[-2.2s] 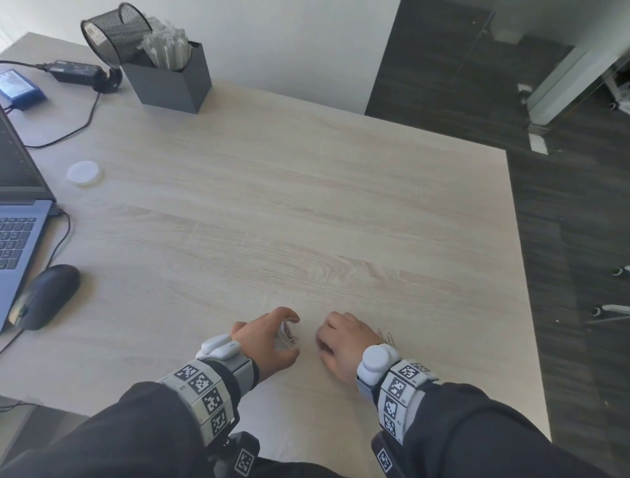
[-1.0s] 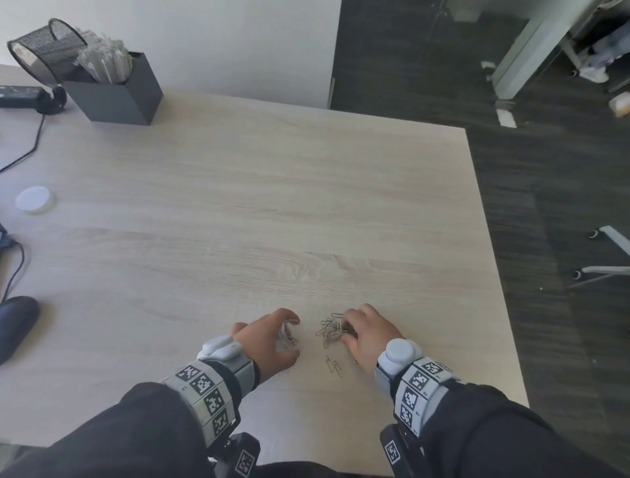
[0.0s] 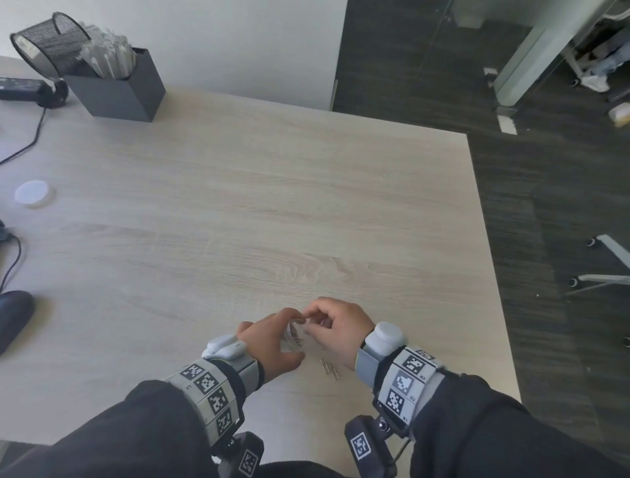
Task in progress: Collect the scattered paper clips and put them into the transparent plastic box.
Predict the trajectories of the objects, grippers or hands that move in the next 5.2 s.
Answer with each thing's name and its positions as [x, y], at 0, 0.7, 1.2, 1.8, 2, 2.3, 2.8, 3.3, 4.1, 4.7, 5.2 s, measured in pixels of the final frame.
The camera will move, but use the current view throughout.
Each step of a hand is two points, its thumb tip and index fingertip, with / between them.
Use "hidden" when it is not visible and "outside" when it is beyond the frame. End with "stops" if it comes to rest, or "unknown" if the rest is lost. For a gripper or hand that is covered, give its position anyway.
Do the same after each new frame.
small transparent plastic bag: [292, 336] [277, 337] [283, 335] [297, 337] [296, 334] [291, 333] [286, 336] [281, 337] [283, 340] stops
bunch of metal paper clips: [326, 363] [326, 339] [337, 347] [321, 358] [331, 349] [331, 349] [328, 344] [323, 347] [323, 350] [326, 353] [330, 350]
left hand: [303, 351]/[300, 322] [288, 350]/[285, 321] [294, 348]/[292, 320] [310, 348]/[305, 324] [309, 349]/[305, 319] [302, 345]/[301, 317] [298, 346]/[296, 318] [292, 347]/[290, 320] [295, 351]/[292, 322] [300, 350]/[298, 321] [294, 349]/[297, 320]
right hand: [307, 327]/[302, 319] [323, 356]/[315, 324] [340, 330]/[335, 328] [303, 327]/[301, 322] [316, 319]/[311, 314] [356, 345]/[358, 316] [337, 335]/[330, 327] [329, 384]/[320, 324] [339, 337]/[333, 337] [328, 324]/[322, 322] [350, 351]/[341, 332]

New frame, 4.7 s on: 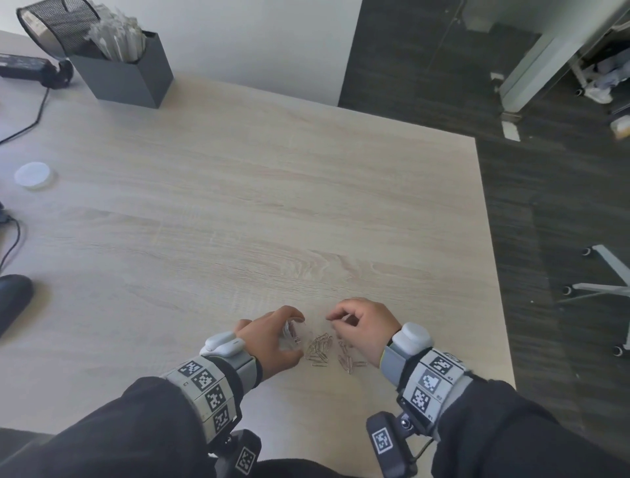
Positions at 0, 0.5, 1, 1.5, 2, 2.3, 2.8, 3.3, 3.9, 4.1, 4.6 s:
bunch of metal paper clips: [329, 351] [332, 348] [325, 346] [321, 347] [320, 347] [298, 341] [319, 348] [320, 348] [317, 347] [317, 346] [314, 342]
right hand: [332, 322]/[326, 320] [352, 350]/[343, 330] [332, 366]/[335, 334] [335, 344]/[337, 341] [337, 347]/[335, 347] [293, 345]/[296, 342] [352, 369]/[349, 331] [338, 344]/[337, 346] [330, 337]/[328, 337] [326, 335]/[332, 322] [315, 351]/[322, 335]

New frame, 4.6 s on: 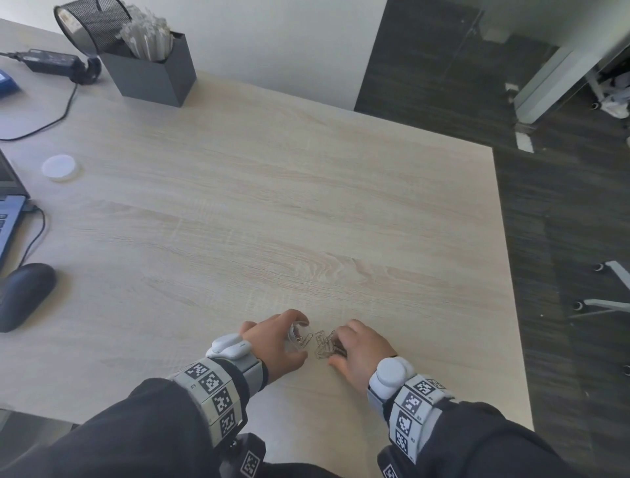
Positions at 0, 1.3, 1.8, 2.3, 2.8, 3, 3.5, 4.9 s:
bunch of metal paper clips: [328, 344] [302, 337] [324, 341] [322, 339] [316, 339] [327, 337] [333, 333] [288, 336]
left hand: [304, 351]/[304, 322] [303, 357]/[304, 331] [302, 351]/[303, 322] [294, 347]/[295, 319] [291, 349]/[292, 319] [291, 350]/[292, 321] [297, 355]/[298, 324] [293, 350]/[295, 320]
right hand: [329, 353]/[335, 338] [302, 342]/[296, 336] [345, 357]/[346, 354] [323, 352]/[324, 324] [325, 336]/[316, 329] [329, 336]/[327, 335] [335, 337]/[333, 338] [350, 322]/[351, 326]

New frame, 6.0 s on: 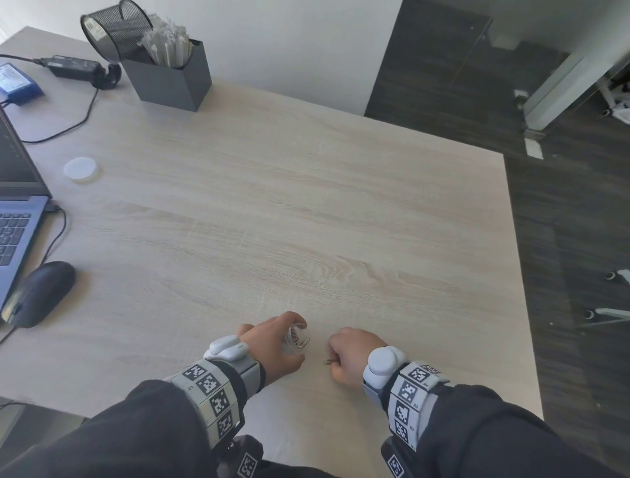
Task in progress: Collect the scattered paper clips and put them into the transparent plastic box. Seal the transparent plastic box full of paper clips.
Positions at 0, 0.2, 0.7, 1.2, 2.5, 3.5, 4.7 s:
small transparent plastic bag: [296, 339] [298, 339] [305, 340] [314, 338] [325, 349] [337, 333] [323, 316]
bunch of metal paper clips: [296, 339] [298, 339] [305, 340] [314, 337] [321, 354] [338, 332] [321, 323]
left hand: [301, 350]/[302, 323] [304, 352]/[305, 324] [309, 355]/[310, 325] [320, 357]/[321, 323] [335, 320]/[342, 318] [341, 296]/[346, 296] [315, 281]/[321, 283]
right hand: [336, 360]/[336, 357] [341, 357]/[339, 352] [355, 336]/[355, 338] [348, 337]/[346, 335] [347, 342]/[352, 342] [347, 299]/[353, 301] [351, 285]/[359, 297]

